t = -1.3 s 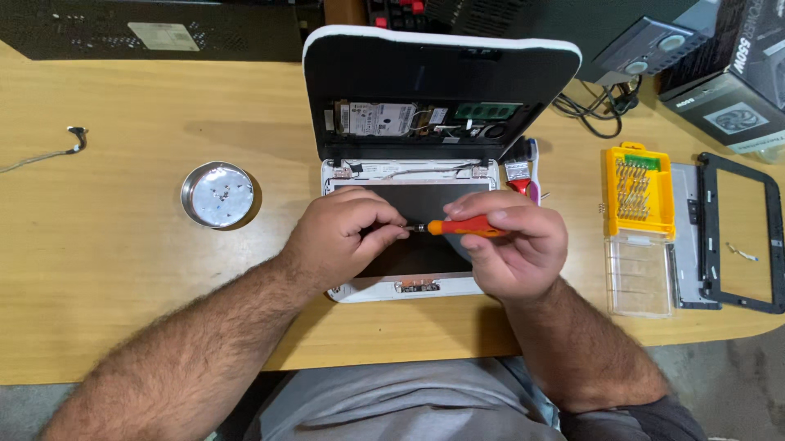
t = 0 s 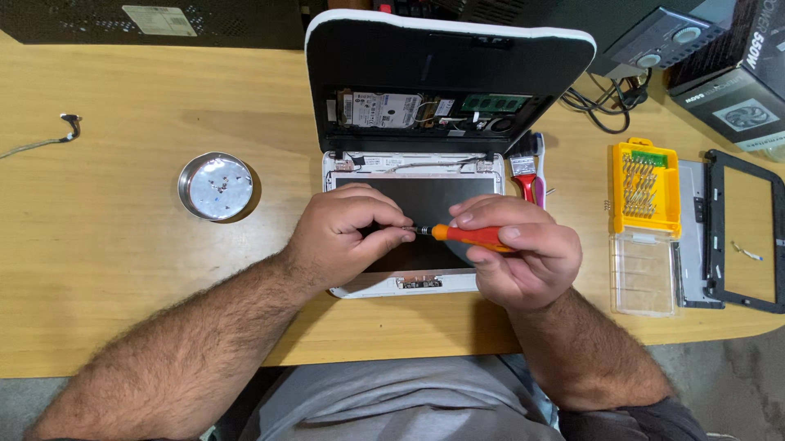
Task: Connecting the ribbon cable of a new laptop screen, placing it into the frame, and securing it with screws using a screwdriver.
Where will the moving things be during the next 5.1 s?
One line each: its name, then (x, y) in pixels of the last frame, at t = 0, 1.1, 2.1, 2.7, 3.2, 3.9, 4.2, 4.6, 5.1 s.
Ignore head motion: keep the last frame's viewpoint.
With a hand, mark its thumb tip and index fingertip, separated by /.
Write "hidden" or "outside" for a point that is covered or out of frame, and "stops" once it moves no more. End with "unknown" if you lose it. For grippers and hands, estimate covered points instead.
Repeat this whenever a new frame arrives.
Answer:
red and orange screwdriver: (476, 235) (459, 218) (334, 165) (332, 166) (311, 160) (321, 164) (315, 166) stops
left hand: (411, 227)/(408, 227) (331, 142)/(332, 141) (331, 215)/(315, 168) (326, 216)/(310, 172) stops
right hand: (479, 255)/(509, 237) (470, 235)/(490, 210) (328, 176)/(338, 144) (322, 173)/(331, 144) (300, 168)/(307, 151) (311, 174)/(321, 153) (301, 178)/(326, 172) (294, 177)/(326, 172) (315, 169)/(330, 175)

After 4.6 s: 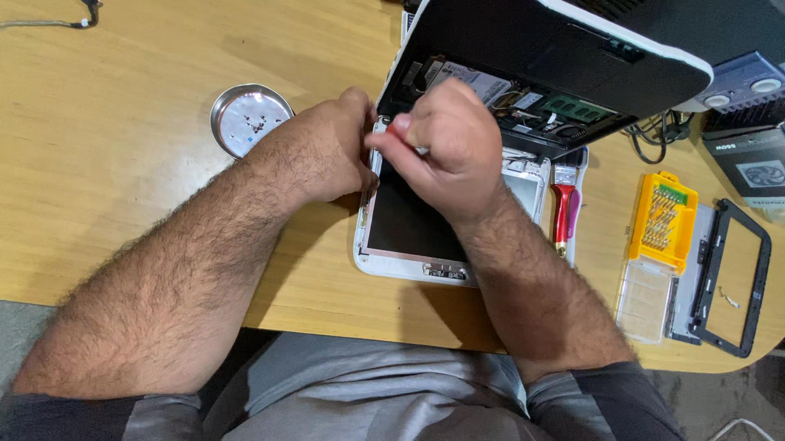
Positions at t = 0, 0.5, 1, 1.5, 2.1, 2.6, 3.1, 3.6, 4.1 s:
red and orange screwdriver: (399, 134) (397, 136) (408, 134) (415, 127) (395, 131) (396, 130) (398, 126) (388, 140) (423, 121)
left hand: (370, 181)/(366, 129) (369, 186)/(365, 134) (375, 186)/(366, 130) (379, 186)/(367, 132) (383, 185)/(366, 126) (384, 190)/(368, 128) (390, 189)/(370, 136) (393, 187)/(367, 133) (297, 110)/(273, 56)
right hand: (369, 136)/(406, 138) (395, 132)/(412, 143) (386, 131)/(407, 133) (388, 129)/(404, 127) (377, 139)/(392, 128) (377, 135)/(394, 125) (376, 132)/(395, 115) (370, 138)/(383, 132) (403, 132)/(421, 109)

